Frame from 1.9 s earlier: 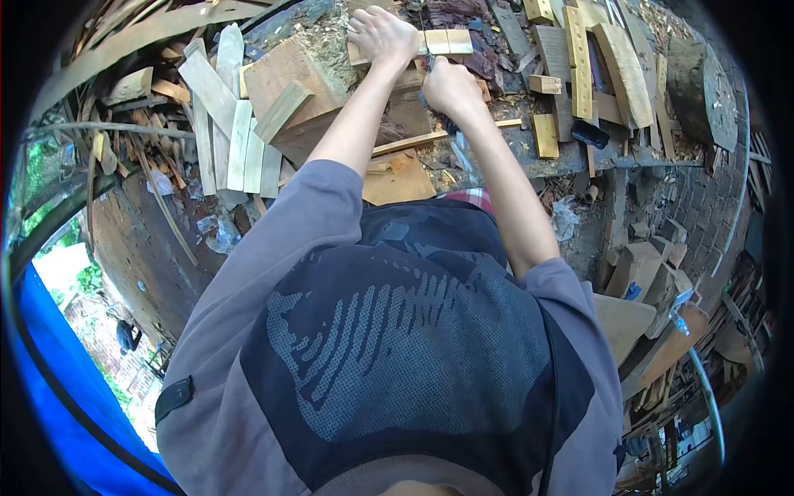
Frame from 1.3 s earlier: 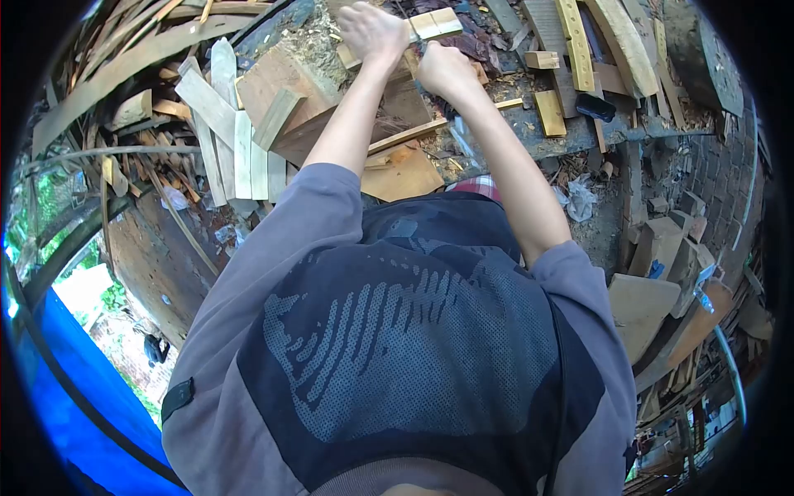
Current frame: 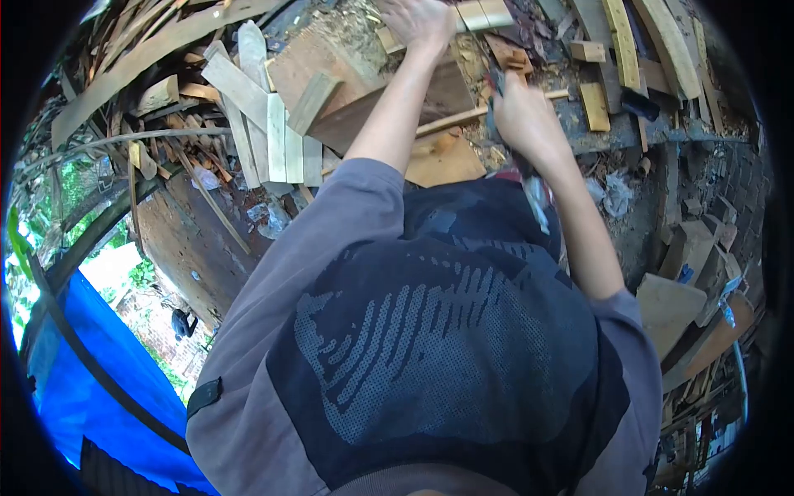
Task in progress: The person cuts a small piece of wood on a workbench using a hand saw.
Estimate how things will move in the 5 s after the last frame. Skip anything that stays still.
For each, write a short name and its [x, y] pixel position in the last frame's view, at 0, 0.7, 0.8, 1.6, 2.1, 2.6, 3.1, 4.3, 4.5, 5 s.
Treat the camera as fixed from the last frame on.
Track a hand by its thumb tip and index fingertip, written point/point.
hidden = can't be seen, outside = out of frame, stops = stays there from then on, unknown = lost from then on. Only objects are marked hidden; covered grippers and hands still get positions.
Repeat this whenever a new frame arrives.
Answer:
hand saw with cloth-wrapped handle: [495, 77] [481, 56] [502, 82] [504, 94] [524, 134] [526, 129] [501, 122] [620, 148] [628, 217] [485, 191]
small pale wood block with saw cut: [457, 20] [461, 19] [459, 16] [451, 16] [450, 20] outside outside [365, 14] [358, 19] [297, 50]
left hand: outside outside outside [437, 20]/[417, 10] [413, 27]/[425, 11] outside outside outside outside [279, 86]/[228, 53]
right hand: [504, 92]/[510, 88] [493, 72]/[496, 65] [510, 95]/[513, 90] [519, 118]/[523, 108] [528, 159]/[549, 145] [526, 160]/[535, 135] [492, 155]/[488, 152] [652, 174]/[638, 210] [663, 256]/[635, 269] [486, 234]/[485, 203]

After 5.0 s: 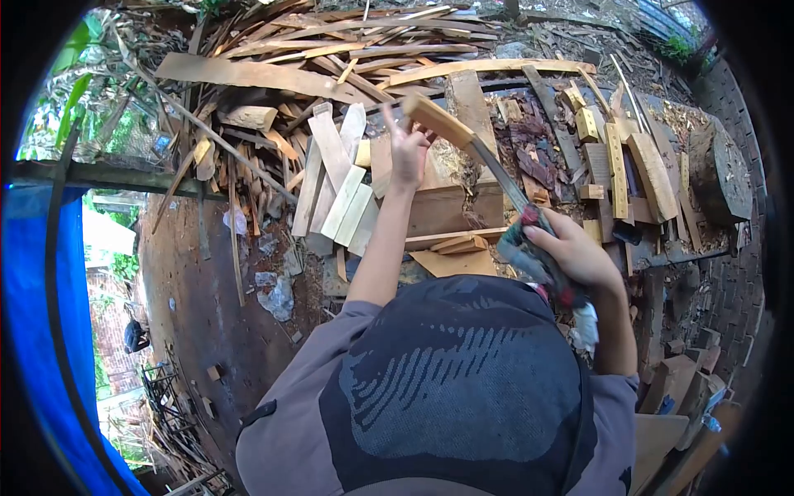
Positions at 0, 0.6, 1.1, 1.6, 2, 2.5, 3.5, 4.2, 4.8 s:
hand saw with cloth-wrapped handle: [527, 212] [534, 238] [535, 249] [552, 222] [557, 210] [562, 214] [521, 206] stops
small pale wood block with saw cut: [438, 122] [465, 167] [472, 183] [466, 136] [480, 122] [481, 113] [499, 158] [502, 159] [498, 153]
left hand: [426, 131]/[392, 101] [435, 182]/[439, 158] [440, 191]/[456, 161] [447, 166]/[445, 160] [447, 169]/[446, 151] [446, 175]/[439, 144] [490, 172]/[482, 150] [485, 168]/[492, 152] [492, 162]/[486, 148]
right hand: [527, 233]/[523, 229] [538, 252]/[541, 245] [538, 265]/[550, 257] [550, 244]/[560, 232] [547, 232]/[558, 214] [552, 233]/[563, 215] [521, 221]/[531, 213] [518, 213]/[528, 210] [515, 220]/[528, 214]

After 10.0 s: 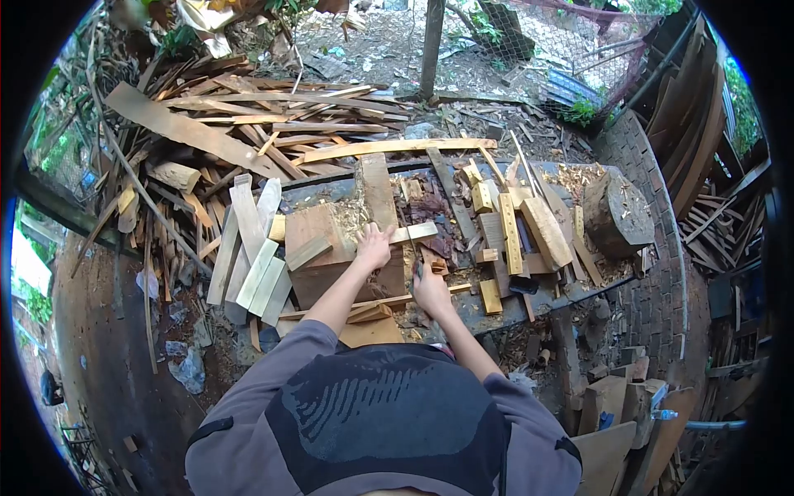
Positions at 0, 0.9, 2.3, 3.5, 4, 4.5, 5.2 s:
small pale wood block with saw cut: [402, 234] [406, 236] [404, 236] [414, 248] [405, 236] [404, 231] [401, 230]
left hand: [393, 248]/[391, 230] [391, 247]/[394, 230] [391, 245]/[391, 227] [394, 255]/[404, 238] [397, 245]/[395, 227] stops
right hand: [415, 276]/[425, 273] [415, 264]/[424, 262] [411, 261]/[420, 260] [419, 272]/[429, 270] [410, 266]/[420, 265] [411, 260]/[420, 258] [414, 265]/[424, 261]

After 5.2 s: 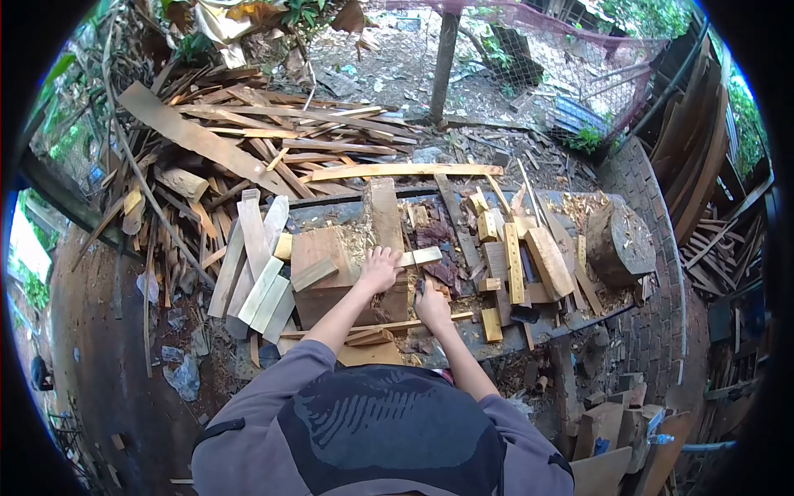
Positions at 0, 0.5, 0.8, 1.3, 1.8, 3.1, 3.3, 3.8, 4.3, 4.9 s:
hand saw with cloth-wrapped handle: [419, 280] [418, 278] [429, 301] [426, 286] [430, 305] [420, 272] [425, 284] [421, 285] stops
small pale wood block with saw cut: [407, 258] [411, 262] [412, 263] [420, 275] [414, 261] [413, 260] [418, 272] stops
left hand: [402, 270]/[400, 254] [395, 248]/[385, 249] [394, 250]/[384, 245] [402, 257]/[391, 250] [396, 247]/[383, 244] [395, 247]/[384, 241] [401, 255]/[391, 250] [395, 254]/[386, 251] stops
right hand: [419, 293]/[428, 289] [414, 288]/[424, 287] [424, 315]/[434, 313] [419, 293]/[431, 290] [425, 318]/[436, 311] [416, 280]/[426, 279] [420, 292]/[432, 291] [417, 297]/[427, 292] [416, 304]/[428, 295] [417, 303]/[430, 299]

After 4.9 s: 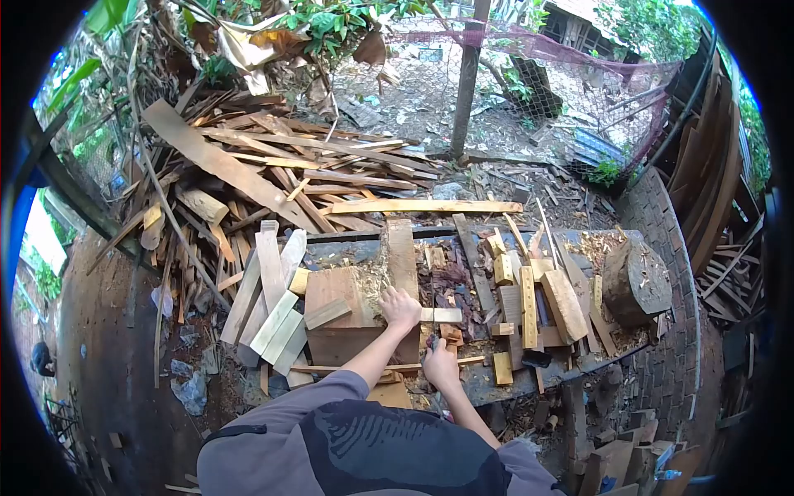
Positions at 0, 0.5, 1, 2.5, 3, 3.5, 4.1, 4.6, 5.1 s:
hand saw with cloth-wrapped handle: [433, 337] [438, 346] [444, 338] [445, 334] [438, 321] [436, 316] [440, 328] [442, 344] [444, 349]
right hand: [428, 349]/[440, 346] [433, 360]/[448, 357] [444, 350]/[453, 346] [443, 345]/[451, 342] [441, 334]/[447, 331] [438, 326]/[443, 324] [443, 340]/[446, 338] [444, 357]/[450, 352] [446, 362]/[452, 358]

